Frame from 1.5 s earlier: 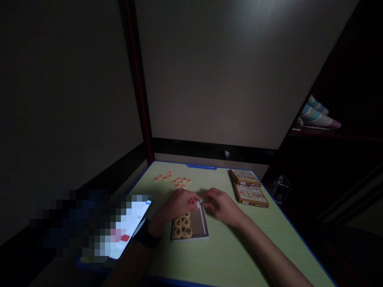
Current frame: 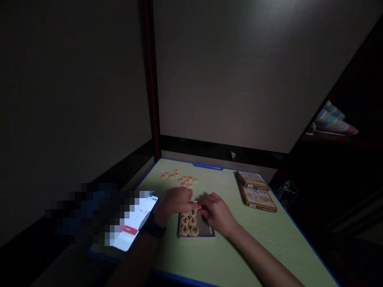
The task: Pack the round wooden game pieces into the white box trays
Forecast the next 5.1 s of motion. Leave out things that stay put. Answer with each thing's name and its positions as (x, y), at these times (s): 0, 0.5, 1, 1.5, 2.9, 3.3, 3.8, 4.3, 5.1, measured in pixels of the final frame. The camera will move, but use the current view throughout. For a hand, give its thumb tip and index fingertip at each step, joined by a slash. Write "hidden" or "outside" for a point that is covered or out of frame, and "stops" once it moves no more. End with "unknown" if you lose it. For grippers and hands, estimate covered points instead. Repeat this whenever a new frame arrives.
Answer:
left hand: (194, 204)/(189, 204) (194, 200)/(190, 204) (192, 197)/(191, 202) (192, 196)/(191, 202) (192, 195)/(191, 201) (192, 195)/(191, 202) (191, 195)/(191, 200) (176, 183)/(178, 185) (183, 191)/(185, 193)
right hand: (199, 209)/(199, 209) (221, 203)/(214, 204) (201, 209)/(199, 210) (204, 212)/(199, 212) (206, 232)/(202, 232) (197, 236)/(194, 233) (197, 233)/(194, 233) (204, 190)/(201, 193) (179, 171)/(173, 171)

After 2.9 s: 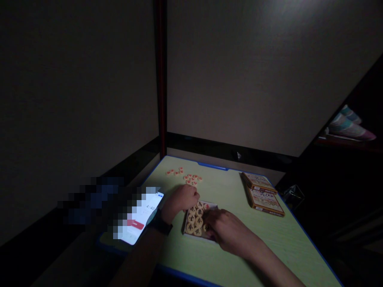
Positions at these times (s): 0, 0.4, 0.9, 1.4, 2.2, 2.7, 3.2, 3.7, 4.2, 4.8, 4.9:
left hand: (197, 193)/(196, 200) (197, 194)/(195, 201) (197, 193)/(196, 199) (182, 181)/(183, 183) (188, 189)/(190, 191) stops
right hand: (211, 232)/(207, 232) (202, 235)/(199, 232) (202, 232)/(199, 232) (210, 190)/(207, 192) (184, 169)/(178, 169) (207, 193)/(201, 189) (213, 209)/(206, 205) (213, 214)/(209, 212) (211, 211)/(208, 207) stops

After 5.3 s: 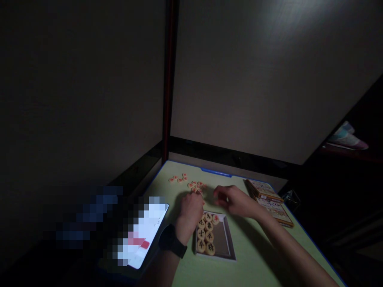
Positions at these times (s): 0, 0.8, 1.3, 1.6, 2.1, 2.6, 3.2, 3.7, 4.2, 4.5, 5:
round wooden piece, red character: (174, 178) (171, 176) (192, 169) (212, 189) (215, 200) (218, 202) (218, 202) (218, 201) (220, 229) hidden hidden
round wooden piece, red character: hidden hidden hidden (205, 186) (205, 186) (205, 183) (222, 199) (220, 198) (222, 227) stops
left hand: (195, 201)/(198, 203) (196, 203)/(198, 204) (189, 195)/(192, 196) (189, 194)/(192, 196) (189, 194)/(191, 196) (189, 195)/(192, 196) (196, 194)/(196, 196) (200, 193)/(198, 198) unknown
right hand: (218, 203)/(214, 201) (175, 179)/(169, 178) (195, 173)/(185, 171) (219, 195)/(212, 194) (216, 200)/(219, 201) (205, 186)/(204, 186) (226, 205)/(217, 202) (223, 204)/(215, 200) (226, 230)/(221, 224) (228, 230)/(223, 224) (235, 223)/(228, 216)

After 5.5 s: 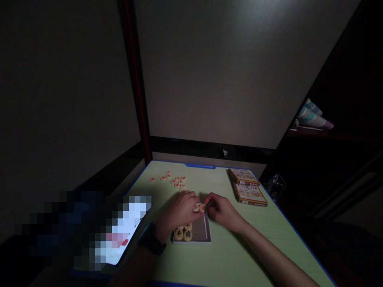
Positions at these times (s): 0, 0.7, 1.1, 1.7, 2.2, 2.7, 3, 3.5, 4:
left hand: (201, 210)/(198, 210) (202, 211)/(199, 210) (202, 210)/(199, 210) (199, 212)/(199, 211) (197, 211)/(198, 211) (194, 205)/(196, 200) (172, 185)/(178, 183) (181, 194)/(187, 193) (176, 189)/(185, 183)
right hand: (212, 210)/(204, 206) (212, 210)/(201, 210) (213, 210)/(199, 209) (212, 209)/(199, 209) (213, 210)/(199, 210) (216, 205)/(202, 203) (204, 193)/(194, 193) (192, 196)/(189, 197) (189, 180)/(184, 178)

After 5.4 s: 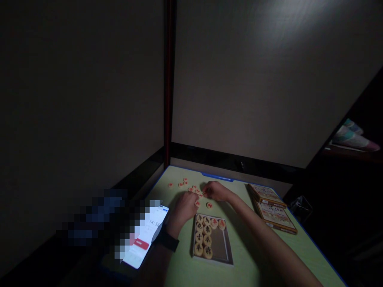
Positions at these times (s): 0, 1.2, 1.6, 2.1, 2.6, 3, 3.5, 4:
round wooden piece, red character: hidden (187, 185) (211, 190) (231, 213) (231, 214) (230, 215) (232, 211) (233, 210)
round wooden piece, red character: (170, 186) (172, 184) (177, 190) (185, 199) stops
left hand: (194, 206)/(198, 202) (170, 184)/(174, 184) (180, 196)/(185, 197) (188, 180)/(188, 181) (189, 181)/(191, 180) (190, 179)/(190, 178) (224, 201)/(230, 198) (225, 208)/(225, 203)
right hand: (208, 194)/(203, 196) (190, 191)/(186, 191) (215, 194)/(210, 195) (232, 215)/(226, 214) (231, 216)/(227, 215) (233, 217)/(226, 209) (234, 213)/(228, 210) (236, 214)/(228, 207)

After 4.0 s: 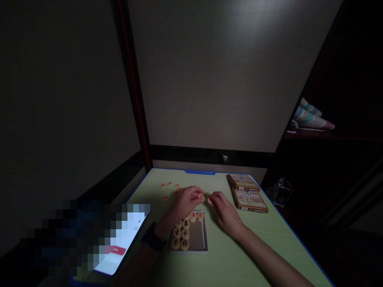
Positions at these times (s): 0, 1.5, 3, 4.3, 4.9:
round wooden piece, red character: (210, 201) (212, 205) (215, 201) (214, 199) (214, 210)
round wooden piece, red character: (166, 198) (167, 198) (210, 201) (206, 196) (209, 207)
left hand: (203, 200)/(203, 196) (168, 196)/(171, 197) (208, 205)/(214, 199) (210, 202)/(209, 194) (212, 214)/(216, 207)
right hand: (213, 205)/(206, 200) (221, 203)/(213, 204) (213, 199)/(211, 199) (210, 205)/(209, 194) (211, 210)/(208, 200)

